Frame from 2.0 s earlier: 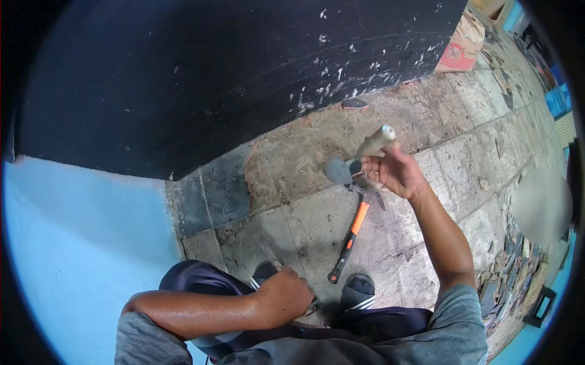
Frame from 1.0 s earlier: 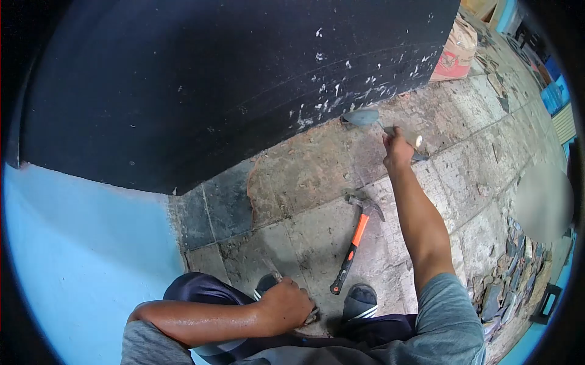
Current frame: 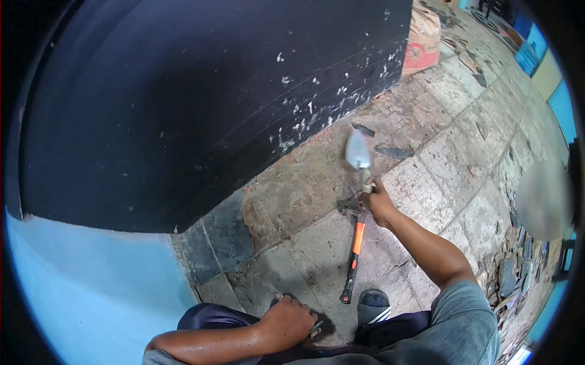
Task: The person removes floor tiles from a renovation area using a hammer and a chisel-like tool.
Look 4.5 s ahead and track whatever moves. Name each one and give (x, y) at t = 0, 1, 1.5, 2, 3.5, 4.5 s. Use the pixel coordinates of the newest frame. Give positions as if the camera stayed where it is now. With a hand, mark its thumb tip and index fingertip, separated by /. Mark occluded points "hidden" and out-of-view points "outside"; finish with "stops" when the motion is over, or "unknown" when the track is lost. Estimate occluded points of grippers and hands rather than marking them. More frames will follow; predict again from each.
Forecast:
pointed trowel with pale wooden handle: (361, 164) (494, 185) (450, 180) (496, 228) (457, 187) (457, 187)
claw hammer with orange and black handle: (356, 248) (356, 248) (356, 248) (356, 248) (356, 248) (354, 222)
chisel with black round-capped handle: (296, 314) (303, 317) (310, 314) (317, 311) (260, 207) (267, 208)
left hand: (302, 326)/(304, 321) (308, 330)/(313, 319) (311, 327)/(320, 316) (322, 320)/(324, 313) (273, 214)/(271, 204) (279, 219)/(276, 209)
right hand: (359, 196)/(363, 181) (480, 191)/(487, 191) (449, 200)/(454, 196) (485, 232)/(494, 237) (351, 246)/(357, 242) (354, 204)/(362, 196)

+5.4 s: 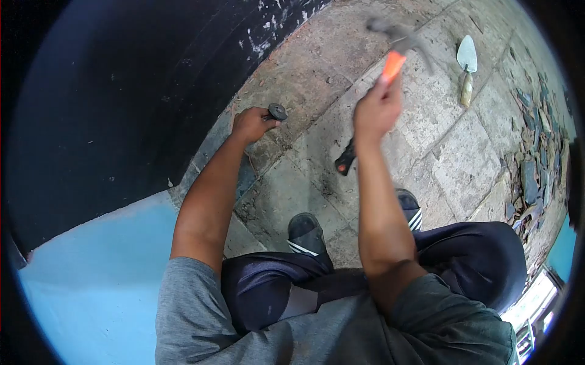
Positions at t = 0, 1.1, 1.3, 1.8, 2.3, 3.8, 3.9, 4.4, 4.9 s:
claw hammer with orange and black handle: (378, 96) (351, 111) (336, 137) (350, 113) (320, 143) (352, 136) (353, 135) (343, 128) (304, 146)
chisel with black round-capped handle: (263, 117) (263, 116) (265, 116) (265, 116) (251, 145) (257, 118) (257, 116) (259, 114) (256, 111)
left hand: (279, 126)/(271, 119) (279, 124)/(271, 116) (278, 125)/(270, 118) (278, 125)/(266, 121) (257, 150)/(248, 140) (264, 124)/(264, 106) (264, 119)/(263, 102) (266, 114)/(265, 101) (265, 110)/(262, 104)
right hand: (382, 75)/(384, 66) (352, 92)/(355, 89) (327, 124)/(329, 117) (349, 95)/(353, 89) (313, 138)/(313, 129) (344, 116)/(349, 106) (344, 115)/(348, 107) (337, 107)/(335, 114) (296, 130)/(301, 132)

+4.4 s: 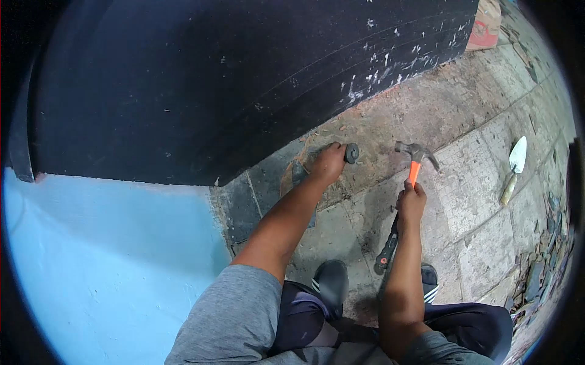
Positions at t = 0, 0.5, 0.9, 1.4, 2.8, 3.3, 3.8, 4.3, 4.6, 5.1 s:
claw hammer with orange and black handle: (406, 199) (369, 204) (441, 183) (376, 219) (373, 206) (436, 191) (390, 208) (410, 210) (406, 212) (412, 211)
chisel with black round-capped handle: (335, 158) (334, 154) (333, 155) (332, 154) (333, 157) (332, 156) (332, 165) (321, 163) (289, 140) (364, 167)
left hand: (342, 161)/(345, 148) (343, 156)/(342, 150) (342, 158)/(342, 151) (340, 160)/(342, 154) (340, 157)/(342, 159) (339, 159)/(340, 162) (339, 167)/(339, 168) (329, 164)/(333, 153) (297, 126)/(292, 130) (381, 164)/(376, 154)
right hand: (407, 179)/(403, 184) (368, 188)/(371, 190) (459, 164)/(444, 166) (379, 197)/(373, 207) (377, 187)/(374, 194) (451, 180)/(435, 184) (398, 184)/(391, 195) (416, 184)/(411, 194) (407, 184)/(404, 193) (406, 199)/(412, 199)

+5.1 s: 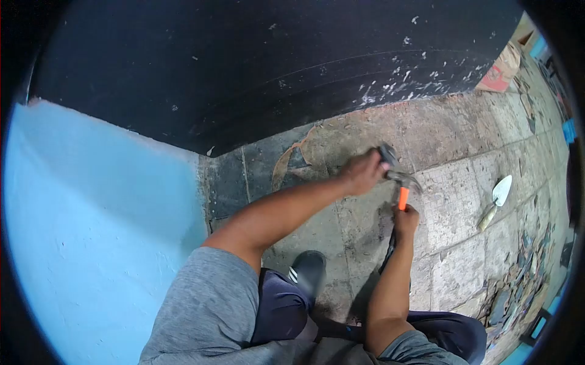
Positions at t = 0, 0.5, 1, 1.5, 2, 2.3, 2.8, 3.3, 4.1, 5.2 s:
pointed trowel with pale wooden handle: (496, 203) (496, 203) (496, 200) (380, 204) (334, 206) (319, 198) (417, 183) (517, 196) (331, 187) (526, 217)
chisel with black round-capped handle: (368, 164) (391, 230) (364, 262) (348, 291) (336, 274) (332, 273) (334, 276) (352, 284) (342, 283) (349, 284)
large dark grey tile piece: (292, 182) (292, 182) (292, 182) (292, 182) (292, 182) (290, 191) (406, 159) (564, 240) hidden hidden
left hand: (386, 165)/(381, 155) (410, 244)/(417, 229) (383, 287)/(392, 273) (375, 307)/(391, 289) (364, 295)/(369, 278) (360, 296)/(366, 278) (357, 295)/(364, 282) (370, 307)/(376, 296) (362, 305)/(367, 292) (365, 307)/(374, 293)
right hand: (396, 204)/(400, 206) (478, 166)/(484, 161) (483, 217)/(491, 219) (409, 224)/(410, 212) (361, 226)/(363, 211) (340, 214)/(340, 202) (427, 217)/(430, 211) (504, 213)/(503, 215) (345, 209)/(353, 200) (513, 219)/(507, 221)

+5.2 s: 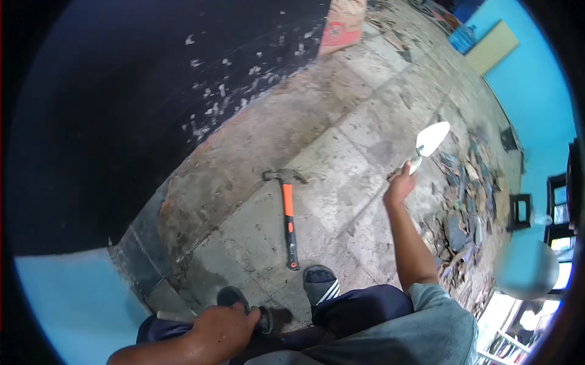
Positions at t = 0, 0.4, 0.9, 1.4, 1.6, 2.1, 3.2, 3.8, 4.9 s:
pointed trowel with pale wooden handle: (422, 151) (225, 199) (192, 211) (186, 201) (183, 192) (182, 197) (172, 201) (199, 219) (188, 201)
left hand: (246, 334)/(251, 318) (257, 335)/(259, 323) (243, 338)/(249, 322) (227, 336)/(233, 321) (222, 334)/(228, 318) (229, 328)/(234, 316) (232, 335)/(238, 326) stops
right hand: (406, 161)/(401, 166) (247, 212)/(250, 200) (209, 225)/(208, 210) (202, 206)/(200, 194) (197, 194)/(194, 183) (198, 205)/(195, 194) (182, 210)/(182, 198) (227, 229)/(212, 210) (210, 214)/(202, 194)

